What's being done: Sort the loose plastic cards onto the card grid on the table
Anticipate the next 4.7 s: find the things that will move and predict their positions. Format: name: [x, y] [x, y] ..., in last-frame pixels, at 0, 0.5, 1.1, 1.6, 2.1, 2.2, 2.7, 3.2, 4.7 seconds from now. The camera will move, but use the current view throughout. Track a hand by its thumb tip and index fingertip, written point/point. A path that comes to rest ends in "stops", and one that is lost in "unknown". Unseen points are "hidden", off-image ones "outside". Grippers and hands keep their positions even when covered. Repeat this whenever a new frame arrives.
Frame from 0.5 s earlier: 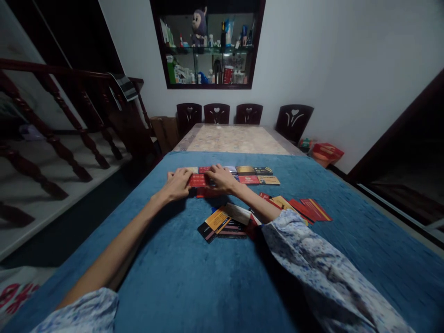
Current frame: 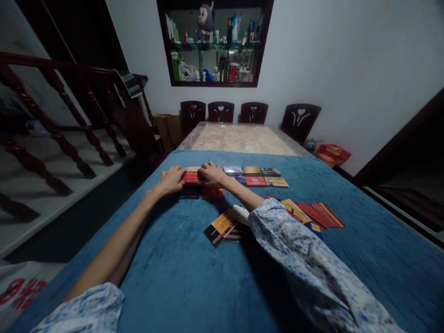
left hand: [183, 181]/[189, 174] [183, 184]/[187, 176] [183, 184]/[188, 177] [184, 182]/[186, 176] [193, 179]/[196, 178] [198, 181]/[201, 180] [222, 200]/[228, 200] [235, 213]/[239, 207] [231, 213]/[240, 211]
right hand: [199, 183]/[199, 176] [199, 183]/[198, 179] [199, 185]/[198, 180] [201, 184]/[198, 176] [217, 187]/[214, 183] [222, 189]/[219, 186] [244, 200]/[240, 198] [249, 225]/[248, 211] [248, 223]/[246, 216]

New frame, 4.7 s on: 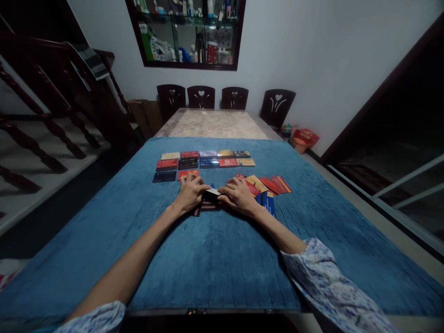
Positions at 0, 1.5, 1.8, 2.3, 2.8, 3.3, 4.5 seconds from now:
glossy black card: [212, 194] [214, 192] [215, 190] [214, 187] [213, 185] [214, 184] [222, 183]
left hand: [204, 191]/[212, 189] [205, 190]/[212, 188] [206, 188]/[212, 189] [202, 188]/[210, 181] [202, 187]/[208, 182] [203, 188]/[210, 179] [215, 189]/[219, 178]
right hand: [217, 197]/[217, 192] [224, 186]/[220, 188] [223, 186]/[220, 186] [226, 185]/[221, 183] [227, 188]/[218, 179] [226, 191]/[219, 176] [233, 189]/[228, 175]

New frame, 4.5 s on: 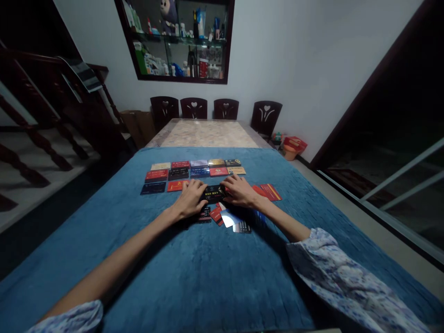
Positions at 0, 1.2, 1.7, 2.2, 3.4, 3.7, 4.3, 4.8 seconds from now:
glossy black card: [214, 193] [233, 162] [235, 159] stops
left hand: [205, 200]/[210, 188] [226, 169]/[226, 165] [229, 164]/[228, 162] [227, 165]/[227, 164] [231, 166]/[235, 163] [239, 169]/[243, 167] [254, 184]/[257, 184] [256, 190]/[260, 191]
right hand: [224, 199]/[219, 185] [240, 169]/[236, 160] [242, 164]/[238, 157] [241, 165]/[237, 162] [249, 164]/[242, 163] [255, 168]/[249, 168] [267, 185]/[269, 183] [265, 194]/[270, 190]

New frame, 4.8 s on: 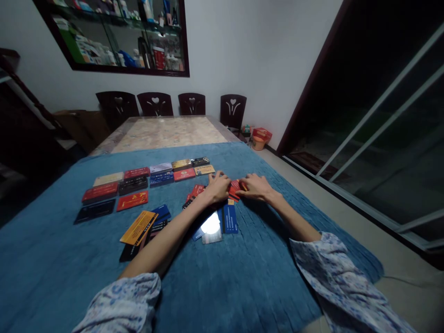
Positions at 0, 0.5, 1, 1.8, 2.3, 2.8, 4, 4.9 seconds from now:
left hand: [226, 190]/[230, 190] [229, 190]/[233, 189] [230, 190]/[232, 190] [225, 187]/[232, 187] [226, 184]/[231, 185] [226, 183]/[232, 179] stops
right hand: [235, 192]/[240, 187] [237, 192]/[233, 188] [241, 195]/[243, 192] [244, 189]/[239, 187] [244, 183]/[242, 184] [243, 182]/[239, 181] [244, 185]/[238, 176] [242, 186]/[240, 173]

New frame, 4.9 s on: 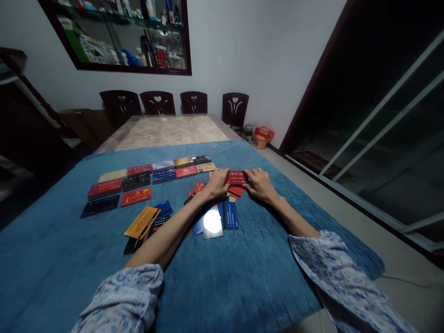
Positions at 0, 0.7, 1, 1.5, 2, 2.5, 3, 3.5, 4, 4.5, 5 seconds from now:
red card with gold stripe: [237, 178] [236, 180] [235, 181] [224, 187] [210, 191] [183, 195] [157, 196] [136, 191] [121, 178] [120, 173] [124, 172]
left hand: [227, 184]/[231, 174] [225, 186]/[229, 178] [224, 186]/[227, 180] [215, 192]/[218, 186] [204, 195]/[206, 190] [182, 199]/[185, 194] [160, 202]/[164, 196] [147, 197]/[150, 188] [132, 185]/[136, 178] [128, 179]/[131, 175] [129, 179]/[133, 179]
right hand: [243, 184]/[241, 170] [243, 185]/[240, 173] [242, 186]/[239, 175] [233, 191]/[229, 181] [221, 193]/[218, 183] [202, 198]/[198, 188] [184, 198]/[183, 192] [171, 190]/[167, 185] [157, 179]/[153, 172] [149, 173]/[147, 170] [150, 173]/[149, 171]

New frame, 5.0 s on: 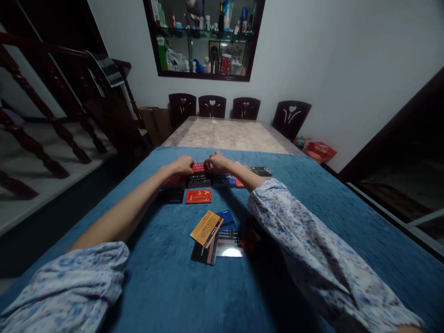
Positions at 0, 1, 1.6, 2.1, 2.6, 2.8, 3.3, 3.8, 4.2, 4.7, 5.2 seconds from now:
left hand: [190, 172]/[192, 172] [193, 175]/[193, 173] [192, 175]/[193, 173] [191, 169]/[196, 168] [197, 177]/[202, 177] [197, 184]/[203, 184] [196, 204]/[201, 203] [200, 225]/[206, 221] [205, 246]/[204, 235] [205, 246]/[204, 235] [198, 233]/[200, 234]
right hand: [208, 171]/[206, 169] [208, 171]/[206, 170] [208, 171]/[206, 170] [209, 170]/[206, 165] [213, 172]/[211, 173] [214, 176]/[213, 177] [217, 201]/[214, 201] [215, 224]/[207, 217] [218, 229]/[206, 219] [219, 230]/[210, 223] [214, 224]/[208, 222]

